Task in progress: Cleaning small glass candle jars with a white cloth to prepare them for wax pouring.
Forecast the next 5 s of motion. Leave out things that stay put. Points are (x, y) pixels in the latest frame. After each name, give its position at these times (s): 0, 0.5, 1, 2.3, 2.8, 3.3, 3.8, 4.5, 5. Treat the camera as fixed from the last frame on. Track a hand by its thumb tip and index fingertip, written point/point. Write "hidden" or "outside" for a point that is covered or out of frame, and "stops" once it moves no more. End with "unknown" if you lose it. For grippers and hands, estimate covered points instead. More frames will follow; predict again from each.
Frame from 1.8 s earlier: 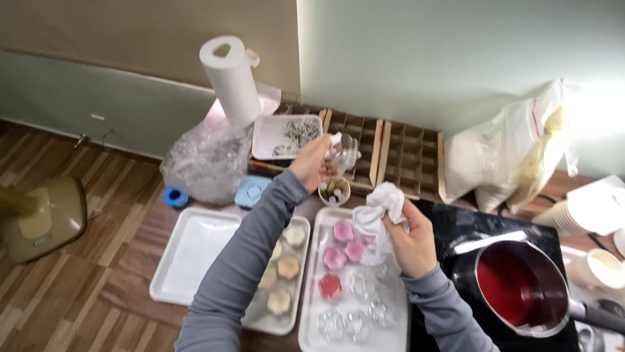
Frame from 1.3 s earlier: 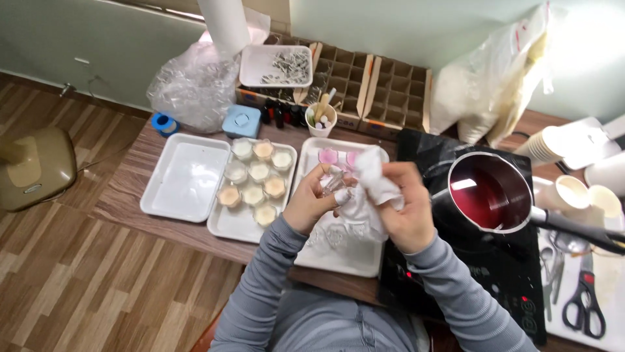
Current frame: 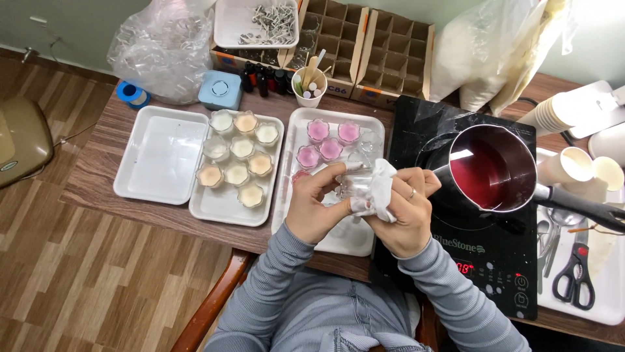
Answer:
white cloth: (384, 190) (380, 184) (378, 181) (378, 187) (376, 192) (406, 170) (374, 193) (364, 200) (377, 197)
left hand: (360, 202)/(355, 165) (355, 194)/(359, 163) (356, 198)/(351, 161) (348, 204)/(355, 170) (347, 201)/(356, 172) (352, 206)/(350, 170) (354, 209)/(345, 164) (348, 201)/(345, 165) (365, 217)/(359, 174)
right hand: (360, 209)/(365, 189) (365, 208)/(367, 187) (366, 202)/(366, 190) (374, 200)/(366, 193) (378, 197)/(367, 177) (413, 174)/(420, 148) (382, 195)/(367, 178) (374, 199)/(357, 180) (363, 201)/(364, 170)

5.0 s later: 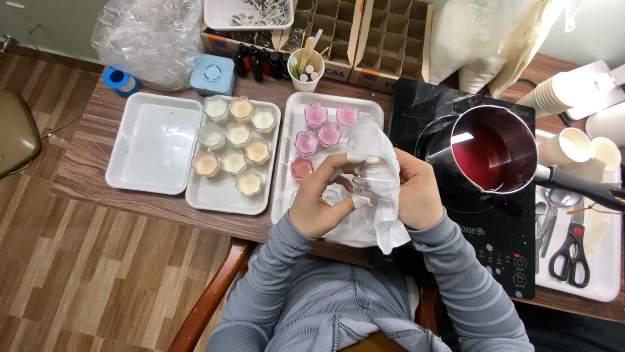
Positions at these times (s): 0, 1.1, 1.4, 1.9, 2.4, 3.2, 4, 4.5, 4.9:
white cloth: (377, 181) (389, 165) (436, 142) (454, 129) (446, 127) (381, 136) (350, 104) (362, 74) (362, 73)
small clear glass candle jar: (359, 181) (336, 168) (331, 163) (367, 166) hidden hidden (360, 159) stops
left hand: (365, 201)/(359, 157) (345, 187)/(330, 143) (336, 183)/(327, 148) (370, 178)/(366, 140) (362, 172)/(360, 161) (358, 165)/(359, 146) (291, 16)/(292, 9) (315, 18)/(317, 22) (317, 18)/(319, 28)
right hand: (362, 186)/(364, 154) (403, 175)/(387, 156) (434, 146)/(436, 130) (452, 129)/(455, 119) (444, 131)/(448, 120) (386, 162)/(380, 136) (359, 83)/(364, 99) (351, 65)/(358, 53) (348, 63)/(355, 55)

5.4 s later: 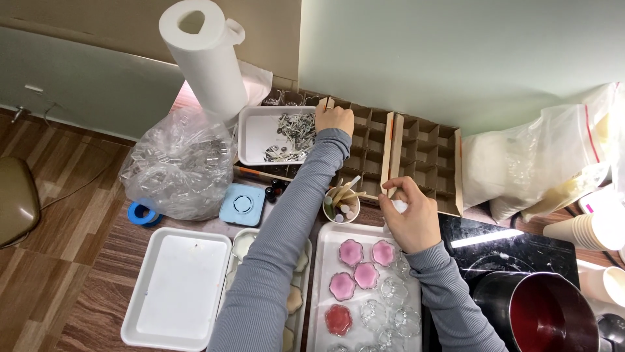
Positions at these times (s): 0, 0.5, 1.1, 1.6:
white cloth: (398, 207) (398, 210) (397, 225) (421, 263)
small clear glass candle jar: hidden (345, 123) (358, 129) (357, 239)
left hand: (342, 116)/(342, 127) (344, 121)/(339, 119) (346, 114)/(354, 121) (365, 253)/(361, 222)
right hand: (382, 195)/(388, 186) (382, 198)/(388, 189) (404, 190)/(401, 190) (436, 232)/(445, 235)

